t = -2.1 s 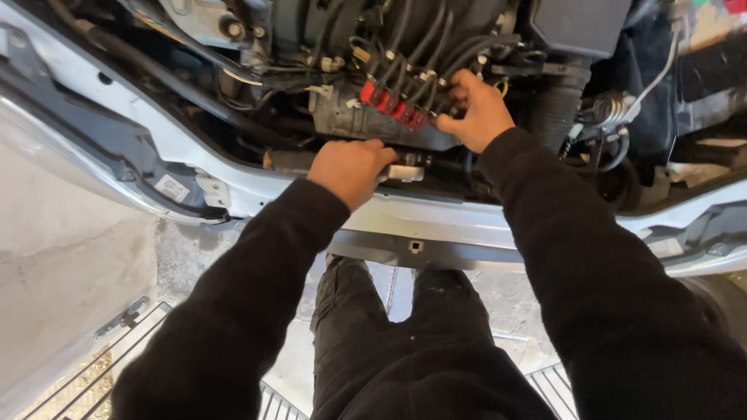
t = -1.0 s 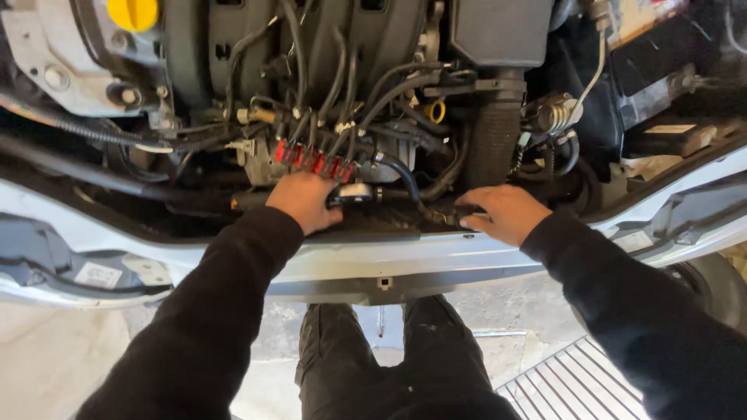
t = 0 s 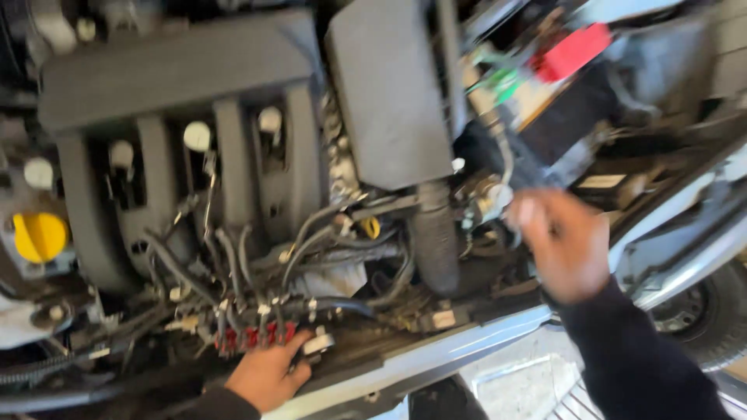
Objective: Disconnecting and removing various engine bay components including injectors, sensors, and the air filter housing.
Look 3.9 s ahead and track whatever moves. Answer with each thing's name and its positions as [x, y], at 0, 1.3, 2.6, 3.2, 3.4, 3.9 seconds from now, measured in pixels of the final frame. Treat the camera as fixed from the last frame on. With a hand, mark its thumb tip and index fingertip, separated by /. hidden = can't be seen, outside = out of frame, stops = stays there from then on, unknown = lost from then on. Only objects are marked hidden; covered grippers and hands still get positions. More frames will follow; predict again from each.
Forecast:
right hand: [521, 204]/[512, 200] [499, 66]/[496, 97] [489, 68]/[501, 103] [497, 71]/[503, 102] [502, 71]/[495, 95] [495, 67]/[498, 103]

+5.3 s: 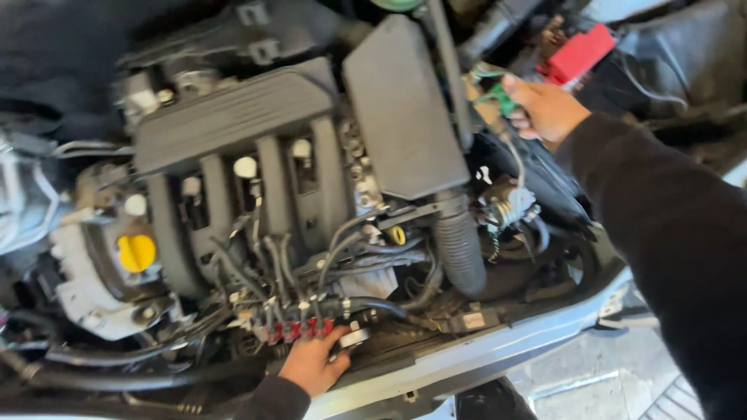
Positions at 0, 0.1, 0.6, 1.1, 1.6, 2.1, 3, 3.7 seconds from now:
black rubber retaining strap: [418, 212] [418, 212] [418, 212] [418, 212] [418, 212] [418, 214] [442, 206] [425, 208]
left hand: [345, 355]/[348, 331] [346, 355]/[349, 331] [352, 349]/[354, 325] [349, 347]/[350, 320] [350, 355]/[351, 314] [352, 358]/[353, 330] stops
right hand: [506, 81]/[511, 108] [507, 79]/[516, 108] [521, 66]/[536, 100] [547, 100]/[556, 108] [458, 273]/[490, 246] [414, 217]/[410, 221] [510, 179]/[505, 191] [511, 159]/[493, 167]

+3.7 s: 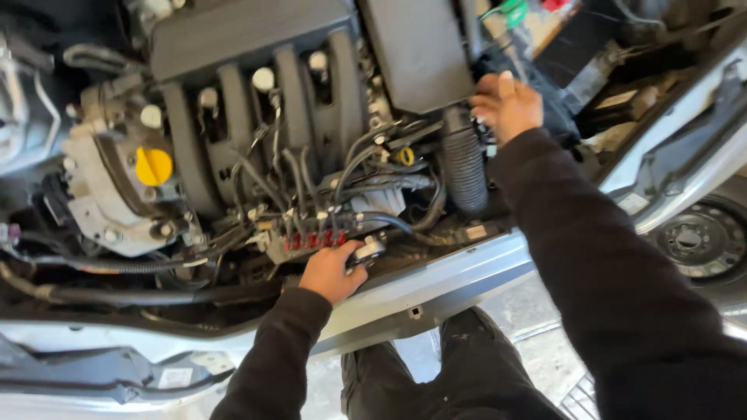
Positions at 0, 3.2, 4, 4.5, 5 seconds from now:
round silver pressure gauge: [368, 251] [373, 265] outside outside hidden
dark gray air filter housing: [418, 49] [418, 49] [418, 49] [418, 49] [419, 17]
black rubber retaining strap: [430, 126] [415, 133] stops
left hand: [363, 269]/[361, 246] [364, 275]/[366, 264] outside outside [414, 78]/[375, 61]
right hand: [509, 77]/[493, 86] outside [353, 4]/outside outside [467, 175]/[486, 148]

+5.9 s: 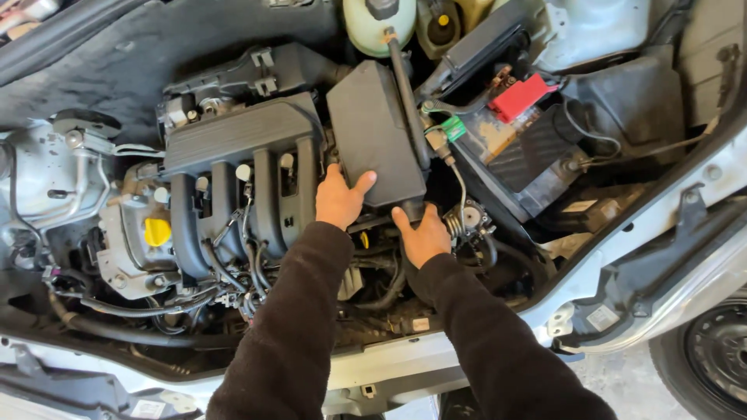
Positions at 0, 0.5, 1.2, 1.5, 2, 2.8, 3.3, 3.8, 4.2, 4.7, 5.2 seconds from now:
dark gray air filter housing: [375, 135] [374, 133] [377, 131] [378, 139] [378, 147] [372, 146] [310, 204] [343, 172] [359, 159] [358, 147] [333, 152]
black corrugated air intake hose: [416, 271] [413, 264] [411, 258] [413, 263] [415, 265] [415, 273] [405, 271] [411, 267] [412, 268] [410, 259] [399, 259]
left hand: [373, 175]/[341, 168] [410, 173]/[395, 157] [422, 163]/[423, 142] [416, 152]/[391, 112] [385, 90]/[351, 68] [380, 78]/[340, 51] [281, 219]/[222, 151] [337, 208]/[327, 155] [348, 188]/[338, 139] [341, 169]/[333, 124] [318, 171]/[309, 130]
right hand: [394, 212]/[422, 208] [396, 206]/[420, 207] [392, 200]/[416, 203] [393, 207]/[412, 198] [400, 208]/[425, 200] [400, 233]/[419, 198] [378, 285]/[397, 221] [385, 270]/[417, 217] [385, 274]/[411, 238] [383, 270]/[410, 243] [374, 263]/[411, 237]

